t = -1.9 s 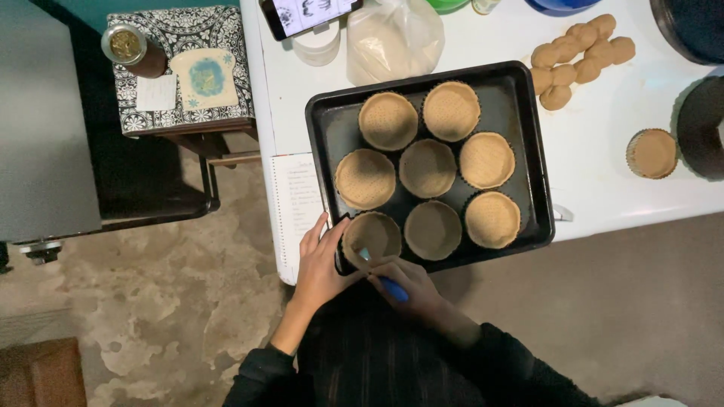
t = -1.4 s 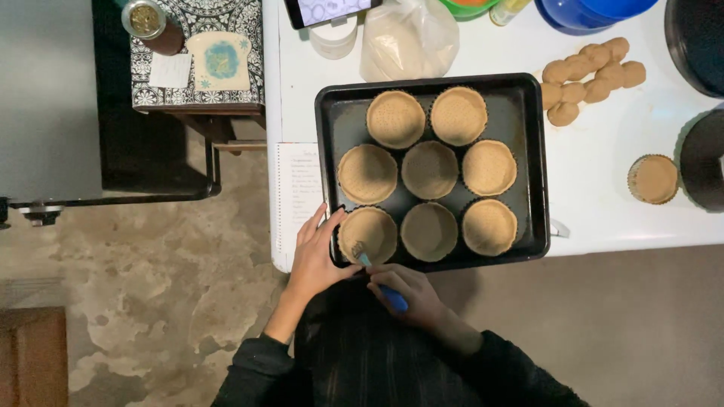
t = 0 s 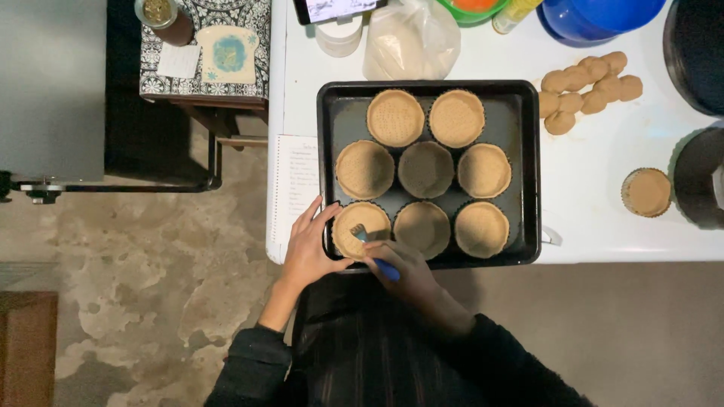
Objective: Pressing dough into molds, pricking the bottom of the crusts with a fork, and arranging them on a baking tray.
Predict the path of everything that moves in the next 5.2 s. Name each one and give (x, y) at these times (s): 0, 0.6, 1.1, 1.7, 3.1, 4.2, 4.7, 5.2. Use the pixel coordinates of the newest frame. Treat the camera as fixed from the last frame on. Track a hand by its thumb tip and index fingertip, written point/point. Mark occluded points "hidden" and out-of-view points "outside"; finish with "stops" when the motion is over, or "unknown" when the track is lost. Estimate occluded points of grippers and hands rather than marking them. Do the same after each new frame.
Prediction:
blue-handled fork: (376, 253) (381, 260) (393, 269) (378, 237) (401, 257) (405, 237) (409, 242) (410, 259)
right hand: (368, 260)/(371, 253) (373, 267)/(375, 261) (383, 278)/(386, 272) (371, 245)/(373, 239) (389, 262)/(395, 257) (392, 242)/(397, 237) (397, 248)/(402, 241) (399, 261)/(404, 256)

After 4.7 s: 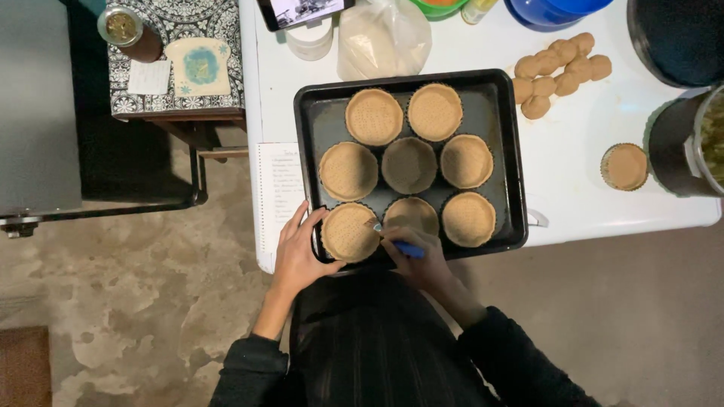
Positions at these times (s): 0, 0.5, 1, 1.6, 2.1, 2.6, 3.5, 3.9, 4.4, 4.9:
blue-handled fork: (395, 239) (397, 256) (414, 273) (412, 248) (422, 263) (433, 274) (426, 239) (435, 250) (446, 275) (431, 257)
left hand: (341, 262)/(324, 213) (342, 263)/(325, 214) (343, 270)/(324, 211) (394, 260)/(400, 200) stops
right hand: (384, 245)/(388, 239) (386, 259)/(391, 253) (405, 274)/(409, 272) (402, 253)/(407, 248) (411, 269)/(416, 264) (421, 276)/(426, 271) (417, 244)/(421, 239) (425, 257)/(431, 249) (434, 279)/(439, 272) (420, 259)/(426, 254)

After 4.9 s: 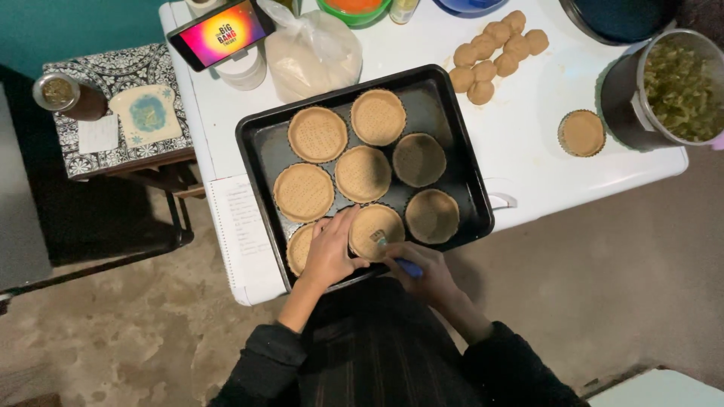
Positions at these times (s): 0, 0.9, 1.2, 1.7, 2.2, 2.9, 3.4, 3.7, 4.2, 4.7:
blue-handled fork: (397, 256) (408, 245) (411, 249) (418, 262) (418, 240) (418, 245) (423, 260) (400, 271) (394, 251) (385, 242)
right hand: (387, 259)/(391, 253) (398, 251)/(401, 245) (399, 259)/(402, 244) (408, 268)/(413, 260) (406, 244)/(407, 237) (408, 249)/(410, 241) (410, 263)/(414, 255) (393, 278)/(395, 271) (382, 256)/(385, 251) (373, 245)/(375, 238)

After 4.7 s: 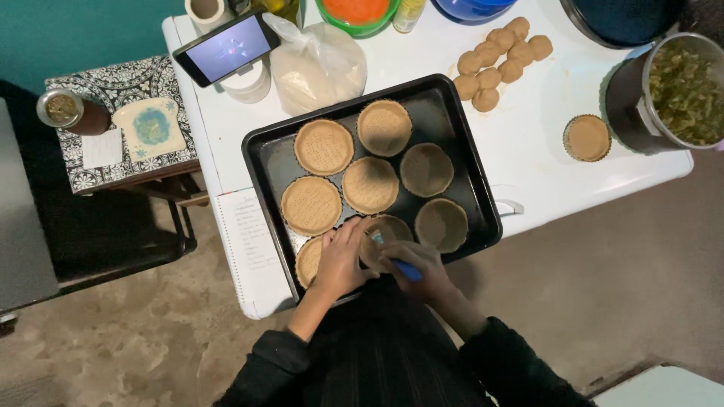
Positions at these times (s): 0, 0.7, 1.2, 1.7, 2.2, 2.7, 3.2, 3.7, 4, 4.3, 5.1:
blue-handled fork: (394, 254) (400, 281) (440, 278) (523, 177) (503, 172) stops
dough-lined tart mold: (427, 170) (427, 170) (427, 170) (427, 170) (427, 170) (427, 170) (427, 170) (427, 170) (427, 170) (416, 174) (415, 187)
dough-lined tart mold: (385, 128) (385, 128) (385, 128) (385, 128) (385, 128) (374, 134) (372, 137) (372, 138) (377, 135) stops
left hand: (375, 277)/(369, 218) (379, 278)/(370, 217) (378, 281)/(368, 219) (375, 294)/(362, 227) (344, 259)/(304, 232) (299, 165)/(272, 145) (283, 153)/(282, 147) (293, 151)/(278, 141) (390, 167)/(366, 114) (399, 179)/(388, 129) (370, 250)/(356, 231)
right hand: (381, 258)/(384, 251) (391, 289)/(394, 280) (427, 283)/(429, 277) (546, 184)/(539, 183) (515, 181)/(520, 173) (400, 125)/(406, 115) (402, 122)/(400, 120) (393, 122)/(399, 131) (412, 139)/(410, 141) (413, 150)/(405, 142) (451, 211)/(457, 216)

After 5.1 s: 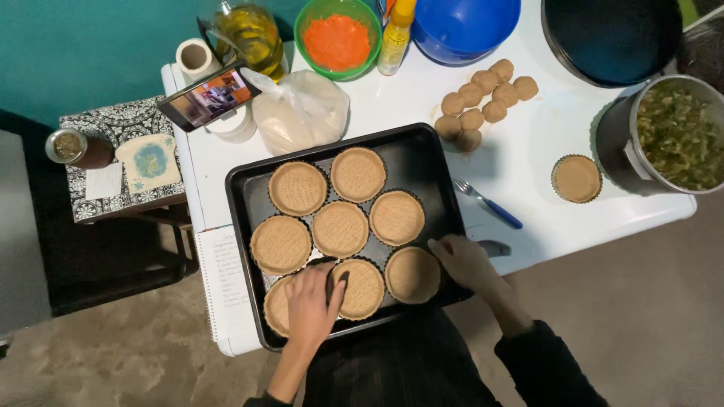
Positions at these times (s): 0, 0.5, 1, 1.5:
dough-lined tart mold: (396, 217) (396, 209) (413, 204) (415, 204)
dough-lined tart mold: (412, 275) (412, 275) (421, 265) (436, 262)
left hand: (342, 282)/(330, 263) (397, 286)/(375, 255) (413, 278)/(388, 246) (408, 275)/(389, 244)
right hand: (430, 242)/(438, 247) (384, 240)/(393, 179) (412, 233)/(416, 178) (435, 208)/(444, 173)

